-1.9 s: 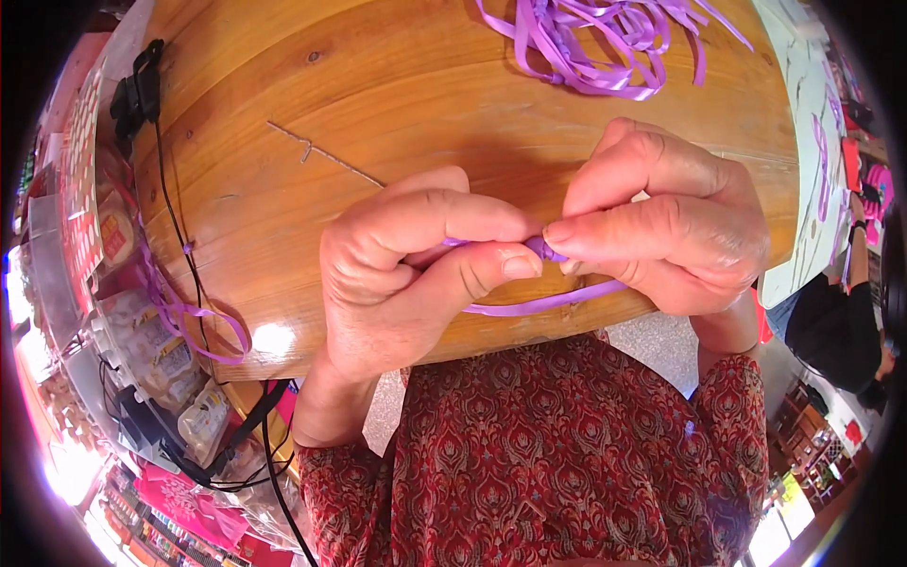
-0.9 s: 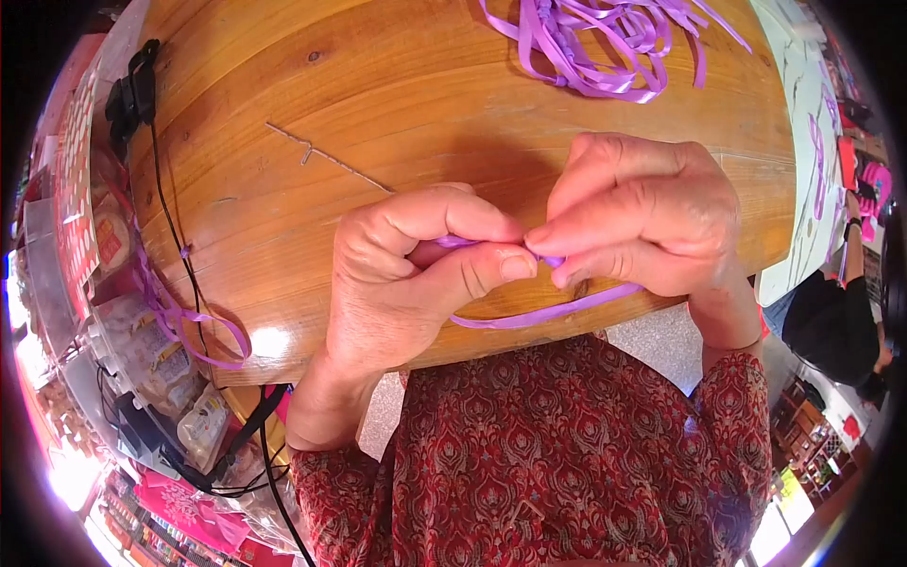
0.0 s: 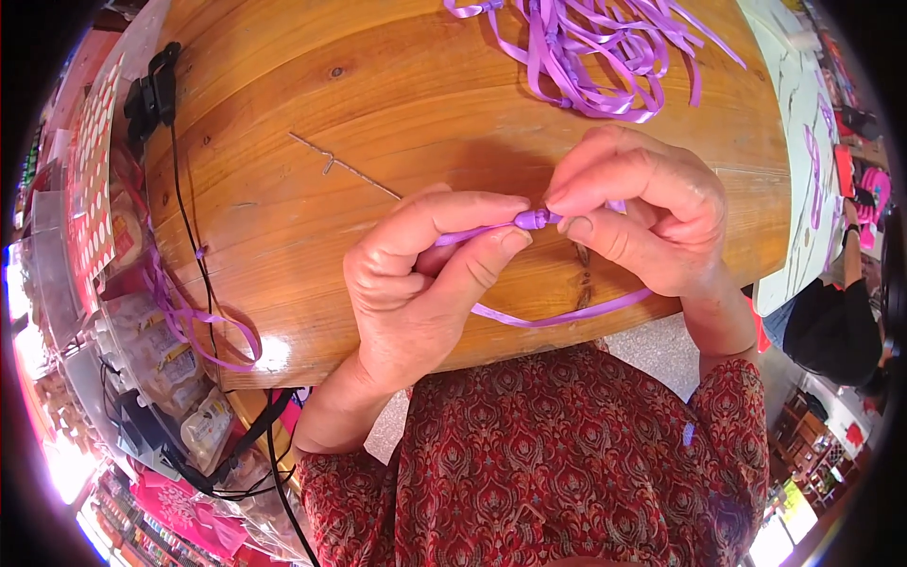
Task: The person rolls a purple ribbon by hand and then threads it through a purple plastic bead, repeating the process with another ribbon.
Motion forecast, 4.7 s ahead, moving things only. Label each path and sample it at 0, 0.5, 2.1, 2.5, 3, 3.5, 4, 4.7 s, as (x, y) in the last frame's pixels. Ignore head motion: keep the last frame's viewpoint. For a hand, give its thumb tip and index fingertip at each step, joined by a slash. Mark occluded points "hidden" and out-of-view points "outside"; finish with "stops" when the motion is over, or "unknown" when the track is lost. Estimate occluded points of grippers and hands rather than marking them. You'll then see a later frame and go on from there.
purple ribbon loop with bead clasp: (533, 220) (542, 222) (529, 200) (544, 210) (550, 223) (556, 238) (562, 258) (580, 296)
left hand: (512, 239)/(512, 206) (529, 240)/(525, 188) (509, 222)/(515, 193) (528, 232)/(528, 206) (530, 241)/(536, 217) (534, 253)/(535, 232) (544, 279)/(542, 258) (551, 302)/(556, 296)
right hand: (571, 232)/(563, 207) (564, 235)/(561, 205) (562, 216)/(539, 172) (565, 222)/(569, 191) (561, 234)/(560, 207) (560, 254)/(570, 223) (566, 282)/(581, 248) (586, 343)/(582, 285)

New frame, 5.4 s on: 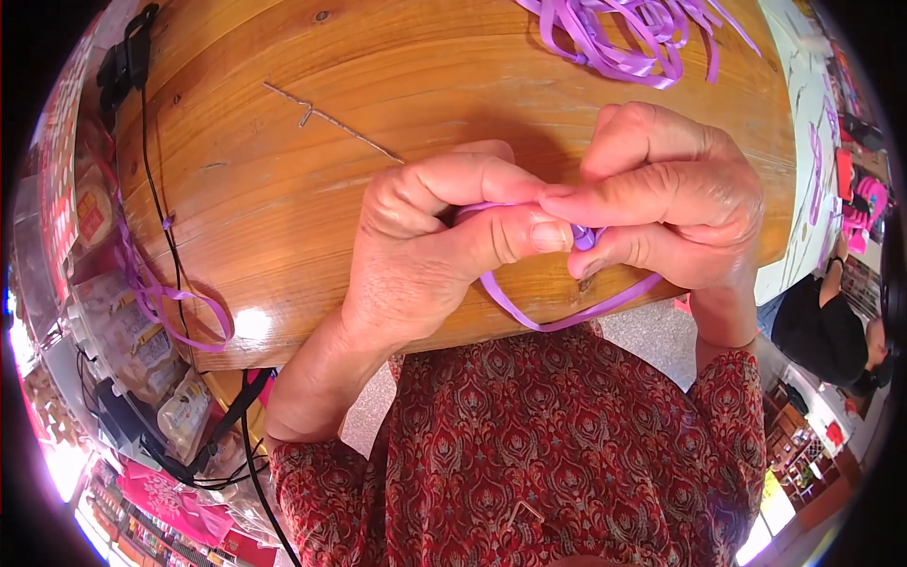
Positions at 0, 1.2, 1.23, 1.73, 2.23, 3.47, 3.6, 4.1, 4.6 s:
purple ribbon loop with bead clasp: (582, 237) (555, 189) (555, 172) (559, 160) (552, 177) (645, 210) (626, 213) (613, 241) (673, 202)
left hand: (557, 238)/(554, 212) (519, 182)/(541, 180) (515, 177)/(539, 177) (498, 164)/(546, 179) (527, 206)/(534, 179) (628, 207)/(624, 188) (628, 216)/(627, 197) (643, 206)/(640, 211) (690, 198)/(681, 194)
right hand: (582, 288)/(555, 205) (585, 237)/(569, 144) (588, 217)/(579, 137) (613, 145)/(579, 121) (578, 207)/(569, 149) (715, 262)/(712, 240) (682, 262)/(694, 240) (684, 265)/(701, 249) (691, 245)/(713, 190)

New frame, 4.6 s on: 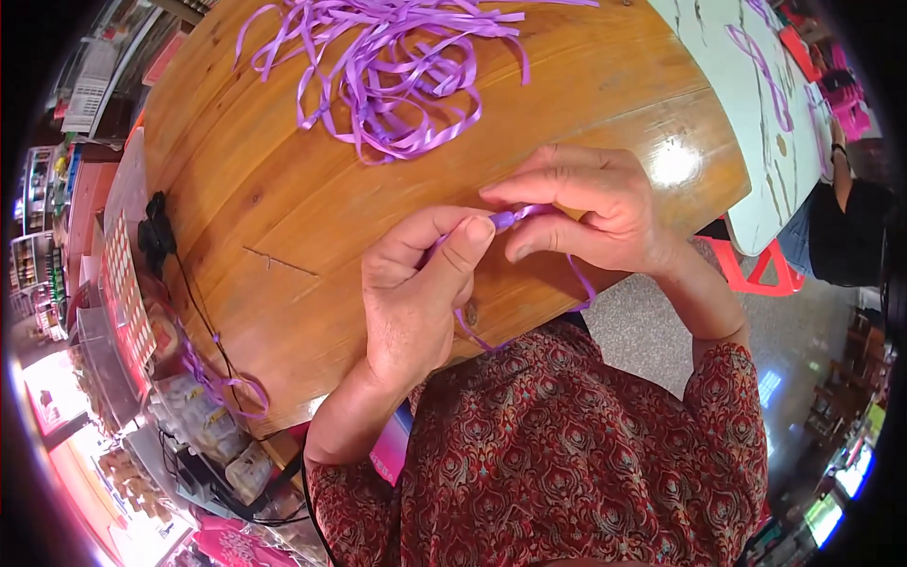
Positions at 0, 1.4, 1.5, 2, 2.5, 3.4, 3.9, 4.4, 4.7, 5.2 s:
purple ribbon loop with bead clasp: (505, 221) (725, 49) (734, 57) stops
purple ribbon strand with bead: hidden hidden hidden hidden (379, 102) (302, 124) (293, 183) (372, 214) (379, 208) (384, 230)
left hand: (475, 220)/(484, 217) (408, 218)/(406, 213) (415, 224)/(410, 222) (371, 254)/(370, 245) (354, 248)/(353, 245) (271, 238)/(240, 222) (268, 246)/(258, 231) (373, 213)/(378, 174) (363, 225)/(371, 219) (379, 236)/(380, 234)
right hand: (520, 254)/(495, 200) (739, 25)/(738, 15) (657, 24)/(650, 10) (386, 92)/(369, 83) (388, 101)/(374, 97) (328, 123)/(302, 112) (419, 112)/(371, 89) (410, 204)/(363, 199) (466, 167)/(428, 151) (418, 223)/(375, 204)

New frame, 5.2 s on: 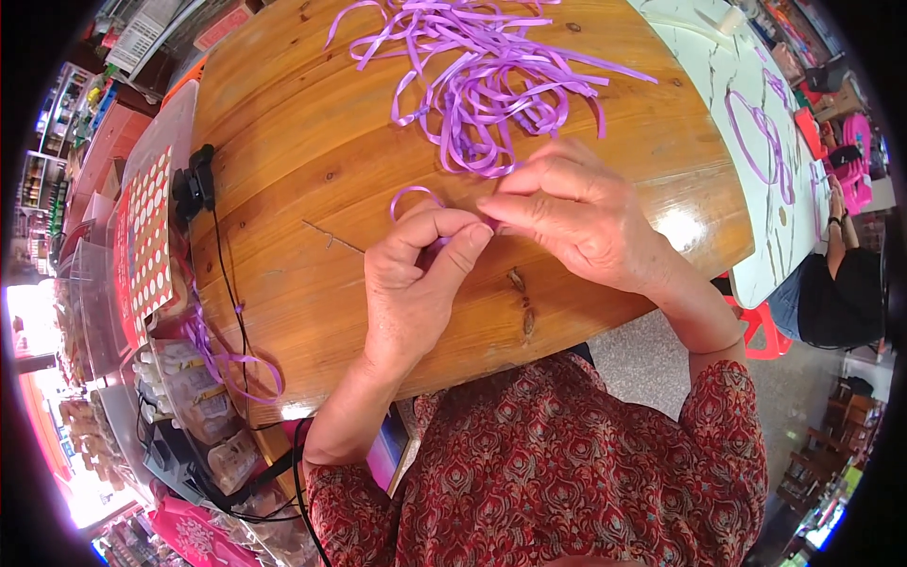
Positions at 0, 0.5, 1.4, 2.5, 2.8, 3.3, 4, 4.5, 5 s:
purple ribbon strand with bead: (489, 228) (515, 247) (495, 214) (476, 229) (471, 229) (469, 234) stops
left hand: (480, 233)/(480, 232) (492, 246)/(495, 234) (505, 232)/(496, 215) (478, 238)/(474, 239) (471, 236)/(465, 234) (471, 244)/(464, 242) (452, 243)/(459, 229) (441, 243)/(452, 226) (455, 242)/(461, 229)
right hand: (519, 229)/(497, 202) (548, 253)/(545, 240) (525, 224)/(503, 201) (506, 236)/(484, 200) (498, 237)/(494, 213) (495, 232)/(497, 223) (488, 233)/(486, 230) (483, 238)/(476, 217) (484, 236)/(482, 227)

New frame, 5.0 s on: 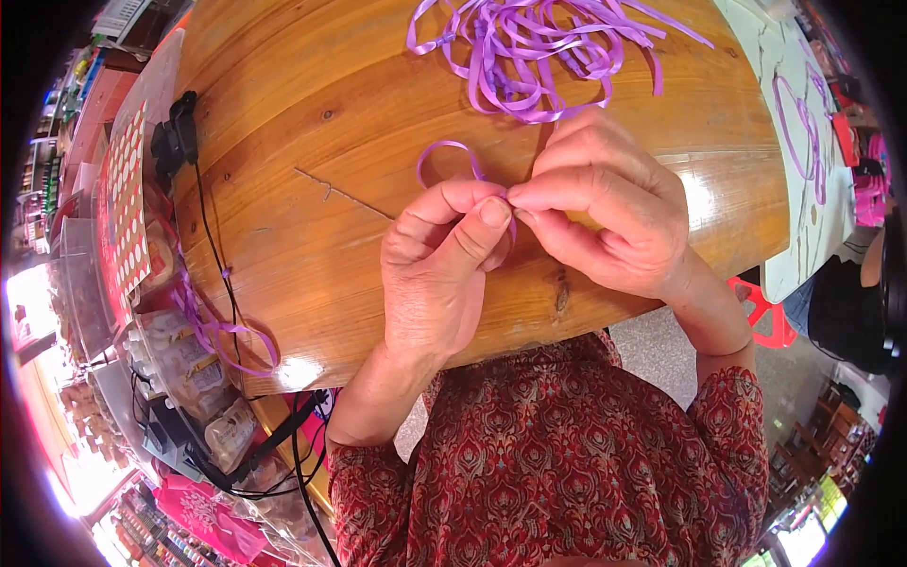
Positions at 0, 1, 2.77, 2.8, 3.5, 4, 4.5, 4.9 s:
purple ribbon strand with bead: (505, 197) (509, 193) (563, 263) (566, 258) (528, 196) (541, 226) (516, 221) (494, 198)
left hand: (489, 206)/(498, 189) (483, 201)/(501, 178) (541, 258)/(544, 245) (545, 256)/(546, 239) (543, 232)/(537, 212) (529, 244)/(533, 230) (518, 214)/(518, 205) (511, 224)/(508, 213)
right hand: (526, 200)/(529, 191) (536, 191)/(530, 177) (614, 291)/(602, 285) (619, 285)/(603, 282) (562, 233)/(531, 198) (570, 242)/(553, 205) (562, 231)/(536, 202) (552, 236)/(522, 214)

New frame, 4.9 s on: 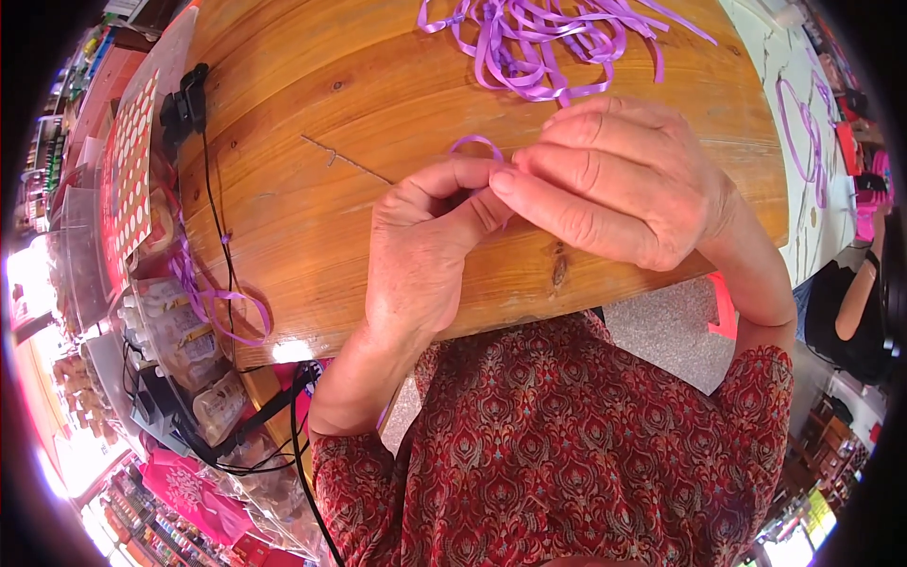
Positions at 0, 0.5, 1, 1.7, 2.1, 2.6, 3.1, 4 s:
purple ribbon strand with bead: (496, 159) (505, 170) (507, 174) (509, 176) (521, 180) (524, 187) (497, 171) (511, 209)
left hand: (512, 186)/(510, 175) (506, 187)/(502, 175) (501, 193)/(497, 184) (497, 201)/(505, 183) (517, 208)/(517, 181) (494, 210)/(502, 195) (505, 210)/(508, 200) (490, 216)/(490, 211)
right hand: (553, 199)/(524, 170) (536, 190)/(537, 161) (539, 168)/(530, 143) (539, 199)/(534, 183) (557, 188)/(556, 172) (556, 186)/(551, 167) (537, 236)/(509, 172) (545, 236)/(533, 185)

